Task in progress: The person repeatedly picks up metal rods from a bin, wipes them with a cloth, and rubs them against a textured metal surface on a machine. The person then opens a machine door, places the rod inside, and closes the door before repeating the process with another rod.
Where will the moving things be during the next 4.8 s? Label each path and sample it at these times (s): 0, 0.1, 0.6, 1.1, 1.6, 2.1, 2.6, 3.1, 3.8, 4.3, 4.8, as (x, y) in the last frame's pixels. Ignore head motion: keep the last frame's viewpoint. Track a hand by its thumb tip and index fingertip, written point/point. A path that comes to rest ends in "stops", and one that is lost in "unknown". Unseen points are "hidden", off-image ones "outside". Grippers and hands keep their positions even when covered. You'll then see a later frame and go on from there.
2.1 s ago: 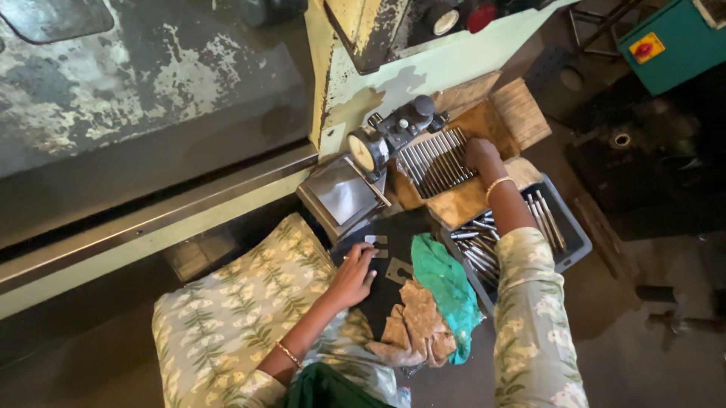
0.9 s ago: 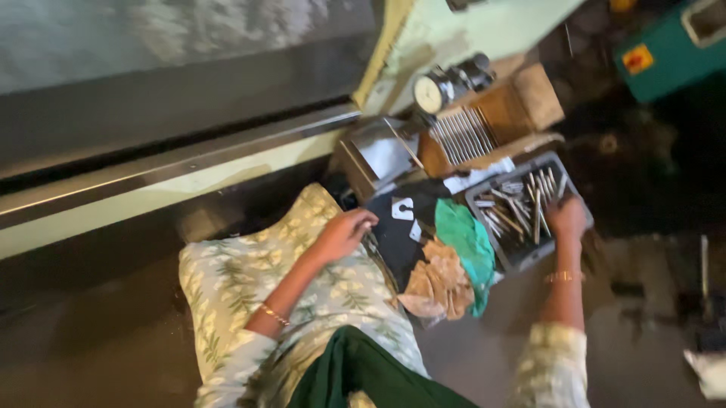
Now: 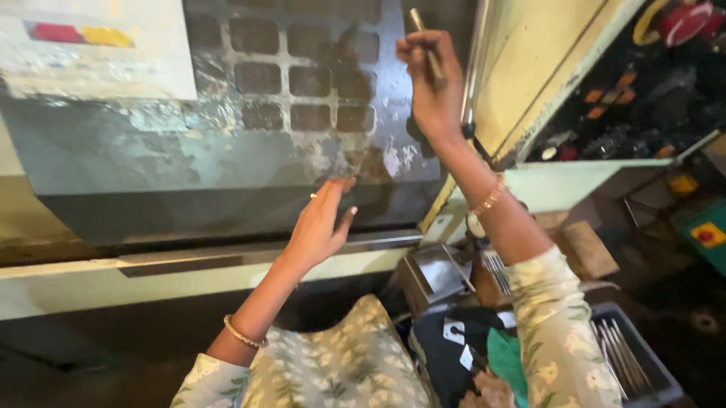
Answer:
metal rod: (428, 48) (410, 22) (405, 34) (398, 37) (398, 39) (396, 47) (395, 51) (394, 52) stops
left hand: (353, 210)/(351, 181) (348, 195)/(345, 164) (363, 157)/(361, 129) (372, 50)/(361, 15) (368, 55)/(359, 28) (365, 60)/(355, 28) (367, 58)/(357, 29) (367, 58)/(357, 29) (368, 57)/(358, 33) stops
right hand: (413, 50)/(414, 43) (398, 27)/(398, 15) (391, 39)/(392, 34) (386, 42)/(387, 36) (386, 43)/(387, 37) (387, 46)/(386, 43) (387, 47)/(387, 43) (387, 47)/(388, 42) stops

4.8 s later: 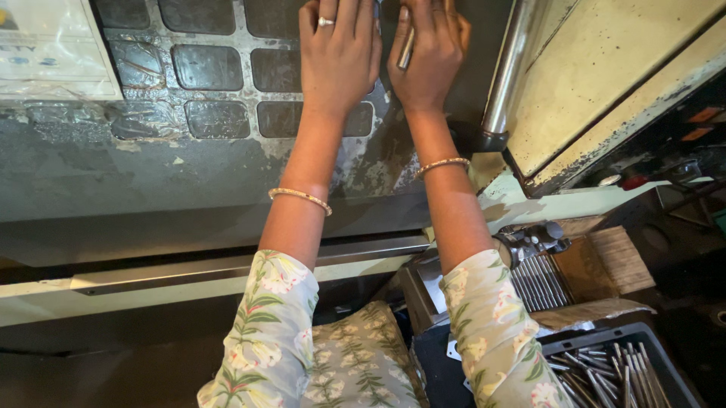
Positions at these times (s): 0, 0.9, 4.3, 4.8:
metal rod: (413, 23) (410, 31) (410, 49) (409, 47)
right hand: (406, 9)/outside (406, 11)/(408, 1) (405, 28)/(406, 15) (404, 27)/(406, 15)

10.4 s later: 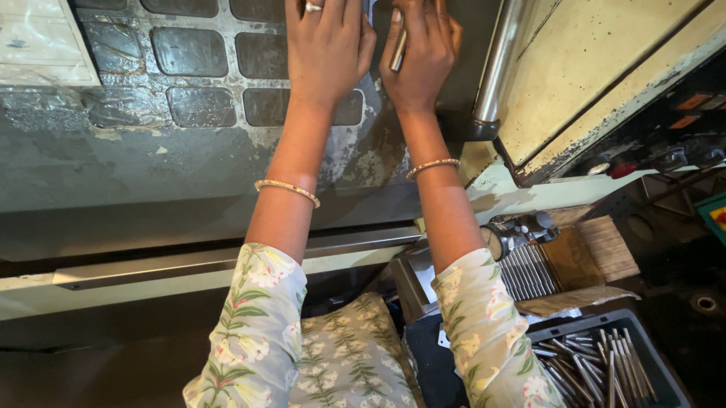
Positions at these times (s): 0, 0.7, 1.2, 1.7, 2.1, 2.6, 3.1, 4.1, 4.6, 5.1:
metal rod: (404, 29) (404, 30) (404, 30) (404, 28) (408, 22) (414, 16) (416, 12) (418, 9) stops

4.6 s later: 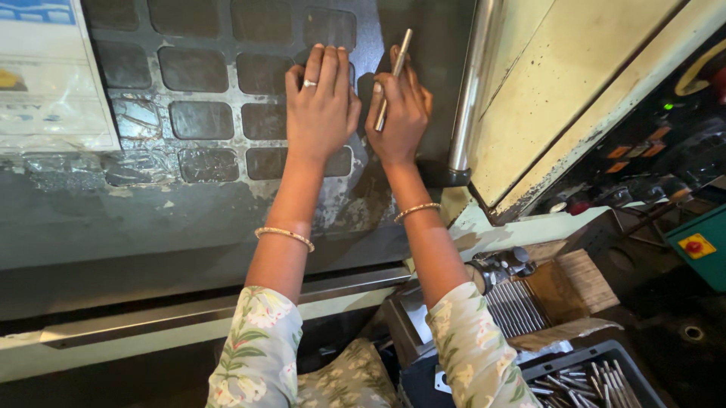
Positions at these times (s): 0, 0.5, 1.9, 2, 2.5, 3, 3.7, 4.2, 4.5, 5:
metal rod: (394, 79) (394, 79) (390, 82) (390, 83) (390, 79) (389, 82) (385, 88) stops
left hand: (351, 89)/(338, 49) (352, 89)/(339, 49) (351, 91)/(335, 50) (351, 91)/(335, 50) (351, 91)/(336, 50) (353, 91)/(337, 51) (350, 88)/(339, 60) (354, 88)/(342, 66) stops

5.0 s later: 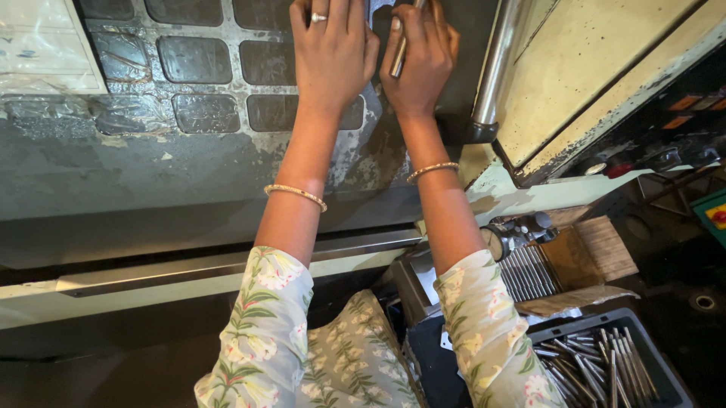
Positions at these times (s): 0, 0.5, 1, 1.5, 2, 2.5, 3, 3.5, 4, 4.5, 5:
metal rod: (406, 32) (406, 32) (406, 31) (405, 32) (411, 37) (395, 32) (389, 33) (397, 41) (406, 61) (399, 83) (324, 105)
grey sliding machine door with grid window: (205, 103) (205, 103) (205, 103) (205, 103) (205, 103) (205, 103) (205, 103) (205, 103) (205, 103) (205, 103) (97, 136)
left hand: (366, 29)/outside (369, 28)/outside (369, 27)/outside (367, 27)/outside (363, 23)/outside outside outside/(516, 1) outside/(508, 28) (541, 23)/(512, 52) (537, 47)/(505, 77) (463, 47)/(444, 67)
right hand: (400, 19)/(397, 13) (400, 18)/(397, 12) (398, 18)/(397, 12) (399, 19)/(397, 11) (397, 35)/(397, 25) (377, 45)/(379, 31) (370, 39)/(368, 29) (384, 55)/(383, 46) (387, 66)/(388, 58) (383, 91)/(385, 79) (331, 134)/(312, 104)

